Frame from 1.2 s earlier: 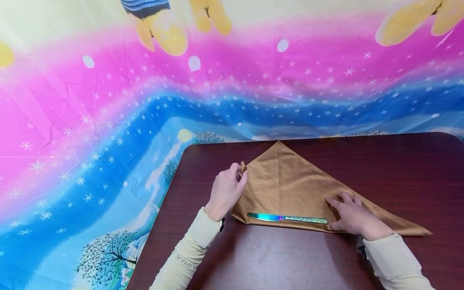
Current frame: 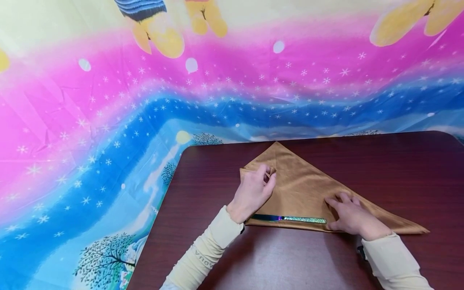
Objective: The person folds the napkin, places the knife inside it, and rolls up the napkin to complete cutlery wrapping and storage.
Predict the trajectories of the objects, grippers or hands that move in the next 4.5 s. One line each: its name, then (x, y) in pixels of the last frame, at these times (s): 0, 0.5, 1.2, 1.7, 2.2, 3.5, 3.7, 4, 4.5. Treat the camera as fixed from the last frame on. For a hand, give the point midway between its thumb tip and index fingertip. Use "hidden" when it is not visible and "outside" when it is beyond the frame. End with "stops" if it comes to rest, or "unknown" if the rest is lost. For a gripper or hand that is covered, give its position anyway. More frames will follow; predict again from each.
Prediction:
left hand: (276, 175) (288, 185) (300, 197) (309, 208) (312, 219) (262, 228) stops

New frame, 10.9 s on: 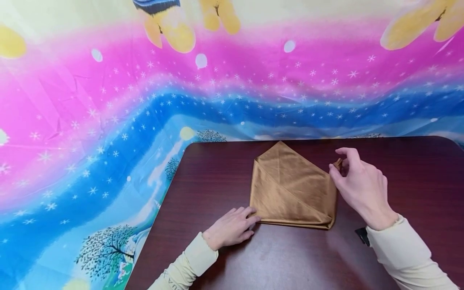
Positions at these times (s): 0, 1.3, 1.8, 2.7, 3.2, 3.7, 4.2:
left hand: (259, 226) (256, 226) (255, 226) (252, 226) (250, 228) (249, 229) (250, 220)
right hand: (339, 159) (297, 170) (278, 181) (263, 209) (263, 215) (260, 221) (259, 224)

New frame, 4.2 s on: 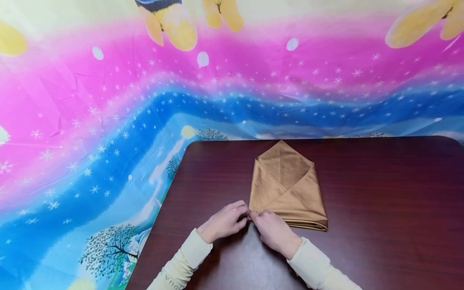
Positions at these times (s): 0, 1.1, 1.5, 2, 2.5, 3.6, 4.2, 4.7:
left hand: (251, 220) (256, 222) (256, 219) (255, 217) (254, 217) (254, 211) stops
right hand: (260, 224) (309, 223) (311, 224) (314, 223) (316, 224) (320, 219) (321, 214) (320, 212)

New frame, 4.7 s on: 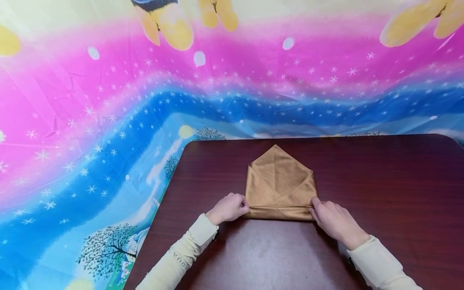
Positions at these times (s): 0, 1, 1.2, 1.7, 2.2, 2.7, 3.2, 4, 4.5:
left hand: (249, 211) (250, 209) (254, 209) (255, 216) (252, 214) (252, 210) (250, 206) (250, 202) (248, 201)

